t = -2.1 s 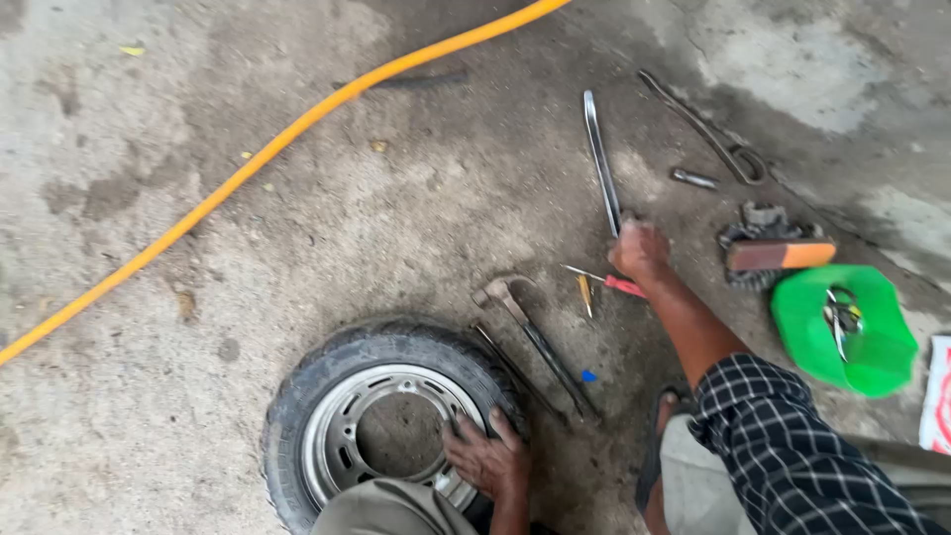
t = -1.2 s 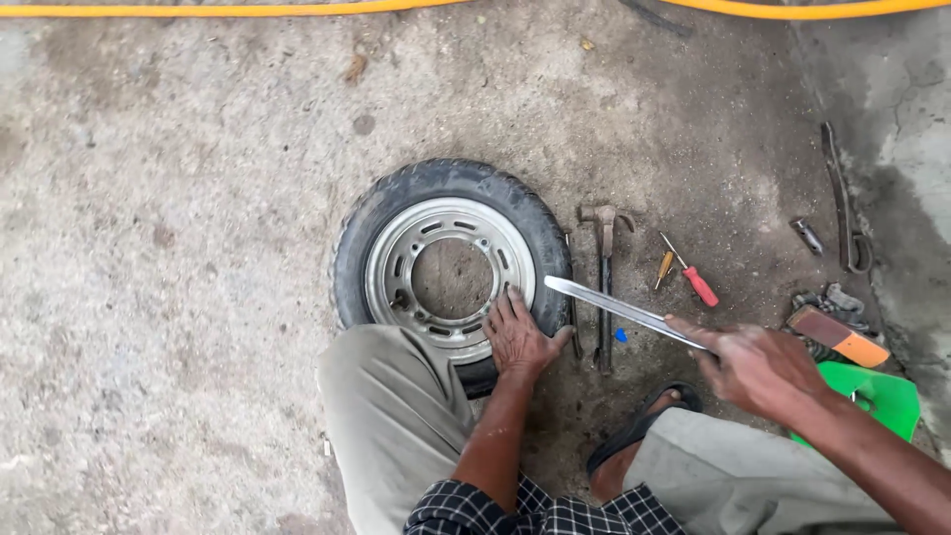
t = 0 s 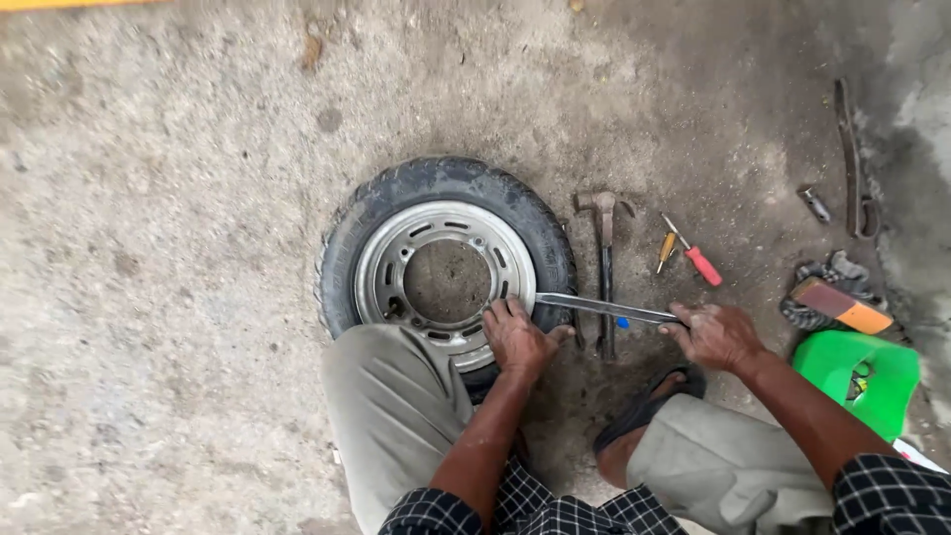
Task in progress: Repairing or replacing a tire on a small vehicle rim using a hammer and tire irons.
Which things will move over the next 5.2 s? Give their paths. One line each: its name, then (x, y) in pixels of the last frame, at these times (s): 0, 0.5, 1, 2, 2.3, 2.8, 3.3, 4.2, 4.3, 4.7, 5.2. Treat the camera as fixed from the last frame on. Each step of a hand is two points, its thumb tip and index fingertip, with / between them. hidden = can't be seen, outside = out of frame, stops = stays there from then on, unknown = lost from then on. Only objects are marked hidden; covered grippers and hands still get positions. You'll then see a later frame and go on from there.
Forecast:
small tire on silver rim: (447, 279) (429, 270) (418, 261) (425, 268) (431, 279) (435, 285) (430, 288) (433, 274) (431, 282) (424, 281) (422, 280)
shiny silver tire iron: (646, 315) (616, 332) (593, 322) (595, 317) (591, 332) (582, 326) (582, 326) (583, 316) (586, 320) (630, 325) (589, 209)
thin metal rod tool: (578, 320) (578, 320) (578, 320) (578, 320) (578, 320) (586, 242) (653, 204) (530, 338) stops
left hand: (574, 331)/(513, 301) (535, 328)/(487, 288) (328, 251)/(278, 229) (346, 224)/(300, 218) (338, 236)/(292, 223) (341, 258)/(293, 231) (338, 258)/(291, 234) (340, 244)/(296, 224) (340, 243)/(296, 225) (335, 239)/(293, 222) (334, 243)/(289, 229)
right hand: (666, 328)/(677, 315) (624, 342)/(646, 342) (588, 333)/(610, 329) (603, 319)/(614, 300) (584, 322)/(616, 314) (580, 271)/(586, 272) (612, 218)/(630, 193) (585, 332)/(585, 322) (587, 327)/(590, 323) (590, 323)/(606, 318) (554, 212)/(564, 230)

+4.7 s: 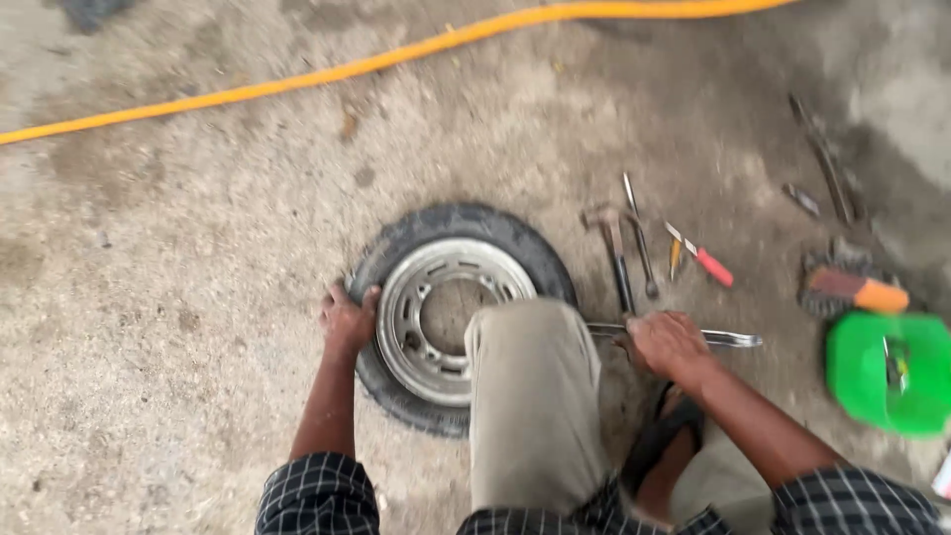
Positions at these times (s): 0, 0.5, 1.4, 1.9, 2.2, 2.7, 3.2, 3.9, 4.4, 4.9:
small tire on silver rim: (458, 317) (455, 316) (461, 344) (462, 308) (417, 338) (407, 357) (408, 366) (399, 359) (390, 379) (403, 402)
shiny silver tire iron: (661, 333) (602, 226) (600, 233) (612, 216) (599, 297) (543, 291) (555, 273) (544, 276) (565, 318) (498, 339)
left hand: (373, 286)/(334, 276) (373, 290)/(331, 283) (388, 309)/(341, 295) (557, 322)/(514, 313) (491, 396)/(459, 332) (486, 361)/(424, 338) (497, 338)/(432, 341) (489, 334)/(421, 332) (468, 415)/(426, 363) (487, 378)/(423, 366)
right hand: (622, 336)/(637, 330) (569, 233)/(582, 249) (579, 255)/(587, 231) (579, 238)/(603, 222) (561, 300)/(594, 299) (518, 300)/(523, 294) (547, 308)/(548, 295) (526, 298)/(519, 275) (535, 328)/(518, 299) (465, 354)/(467, 342)

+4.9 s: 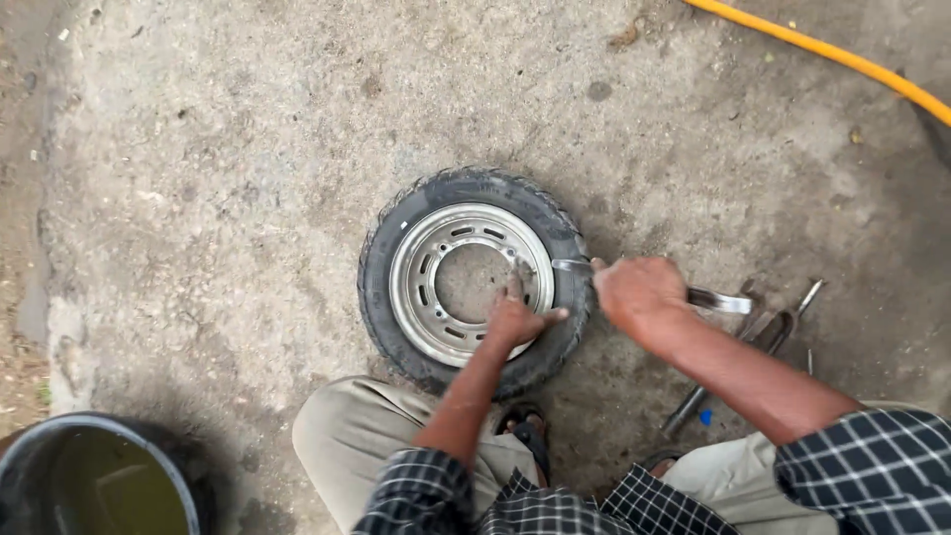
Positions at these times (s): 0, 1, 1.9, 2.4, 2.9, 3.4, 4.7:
small tire on silver rim: (474, 282) (476, 285) (489, 274) (475, 276) (473, 285) (471, 273) (533, 169)
shiny silver tire iron: (654, 285) (650, 289) (657, 258) (645, 235) (634, 244) (694, 236) (734, 210)
left hand: (569, 318)/(512, 267) (582, 312)/(510, 264) (586, 320)/(536, 256) (581, 295)/(508, 255) (580, 301)/(507, 260) (568, 282)/(497, 246) (457, 169)/(423, 148)
right hand: (610, 276)/(607, 269) (632, 303)/(616, 271) (629, 250)/(604, 225) (624, 259)/(594, 233) (604, 254)/(583, 230) (654, 239)/(673, 231) (710, 209)/(716, 197)

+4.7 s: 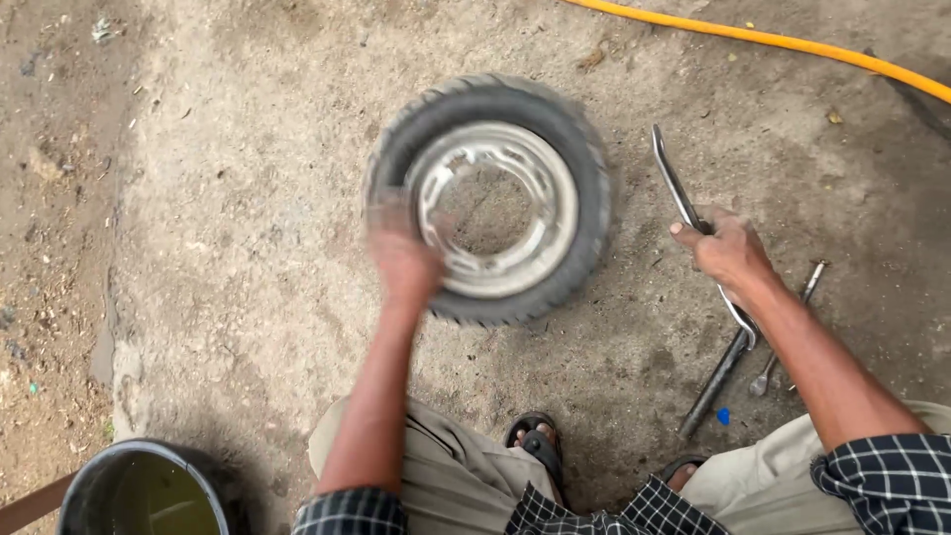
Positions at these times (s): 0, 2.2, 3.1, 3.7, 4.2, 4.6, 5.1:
small tire on silver rim: (487, 205) (492, 229) stops
shiny silver tire iron: (701, 230) hidden (640, 315) (731, 371) (882, 532) outside outside
dark rusty tire iron: hidden hidden (574, 293) (603, 336) outside outside outside
left hand: (438, 214)/(411, 200) (648, 295)/(632, 255) (587, 340)/(572, 323) (620, 359)/(604, 346) outside unknown
right hand: (676, 231)/(685, 221) (915, 317)/(934, 333) (625, 326)/(636, 315) (721, 375)/(717, 385) outside outside outside

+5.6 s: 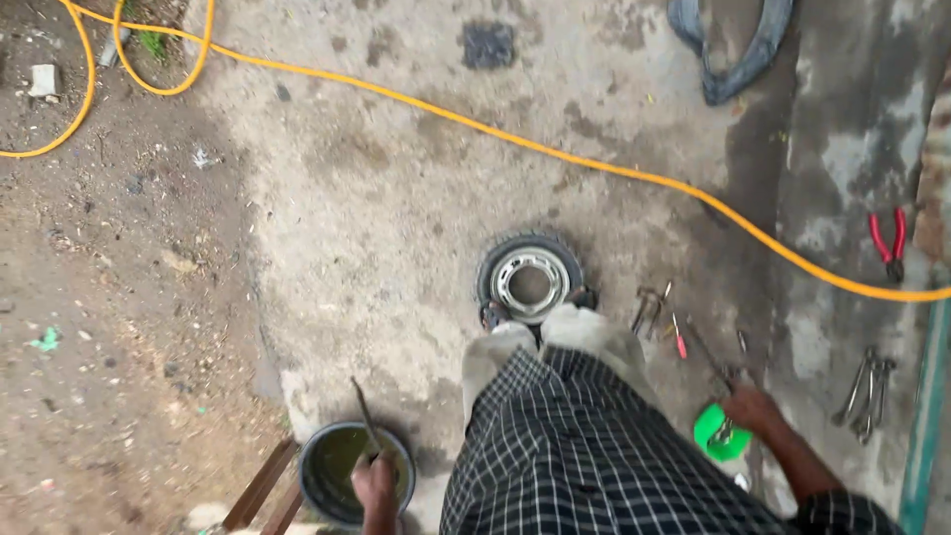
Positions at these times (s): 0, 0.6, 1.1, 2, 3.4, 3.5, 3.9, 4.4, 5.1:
shiny silver tire iron: (719, 372) (739, 358) (697, 346) (678, 272) (641, 201) (643, 202) (642, 193) stops
dark rusty tire iron: (369, 428) (403, 402) (376, 325) (420, 279) (576, 205) (576, 207) (575, 200) (566, 206) (565, 223)
left hand: (390, 455)/(386, 459) (422, 438)/(415, 434) (389, 353)/(378, 350) (434, 309)/(427, 313) (578, 217)/(572, 213) (573, 218)/(567, 214) (581, 207)/(573, 200) (565, 206)/(562, 211) (561, 224)/(558, 227)
right hand: (716, 393)/(723, 377) (738, 386)/(750, 387) (695, 371)/(705, 353) (680, 294)/(685, 278) (649, 211)/(656, 214) (657, 210)/(653, 209) (653, 196)/(647, 197) stops

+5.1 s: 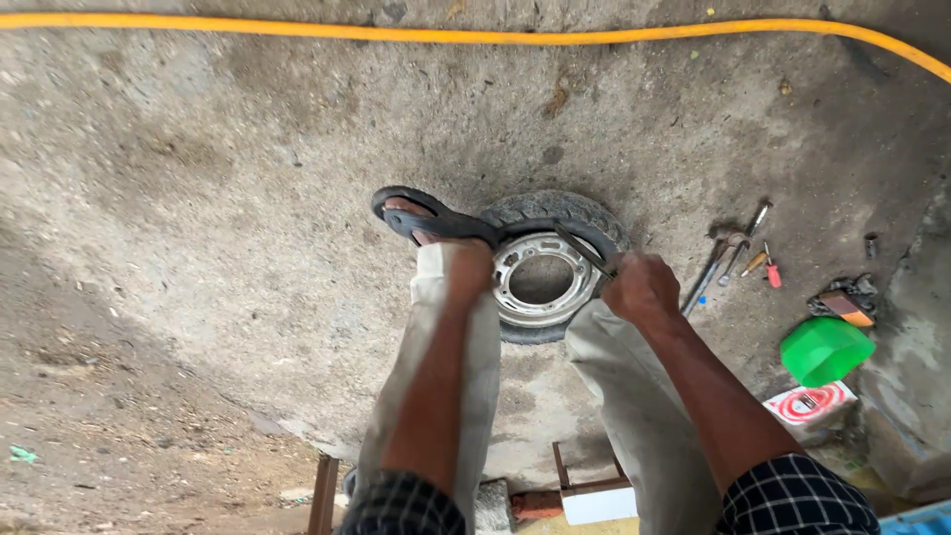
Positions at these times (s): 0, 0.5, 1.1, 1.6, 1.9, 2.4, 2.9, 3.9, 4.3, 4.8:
shiny silver tire iron: (602, 266) (604, 262) (594, 246) (587, 242) (605, 257) (606, 260) (615, 263) (632, 280) (599, 230) (590, 243)
dark rusty tire iron: (492, 253) (498, 247) (493, 236) (508, 242) (515, 258) (520, 245) (530, 279) (516, 294) (516, 286) (509, 279)
left hand: (486, 255)/(483, 259) (493, 258)/(493, 257) (487, 244)/(483, 244) (512, 241)/(512, 248) (540, 257)/(533, 253) (543, 265)/(540, 270) (546, 292)/(537, 296) (526, 320)/(516, 310) (527, 312)/(517, 306) (519, 306)/(510, 297)
right hand: (616, 285)/(614, 265) (612, 280)/(616, 263) (602, 260)/(601, 253) (598, 262)/(594, 250) (605, 264)/(602, 244) (609, 274)/(610, 253) (607, 269)/(620, 255) (625, 285)/(621, 270) (610, 243)/(612, 231) (596, 243)/(589, 230)

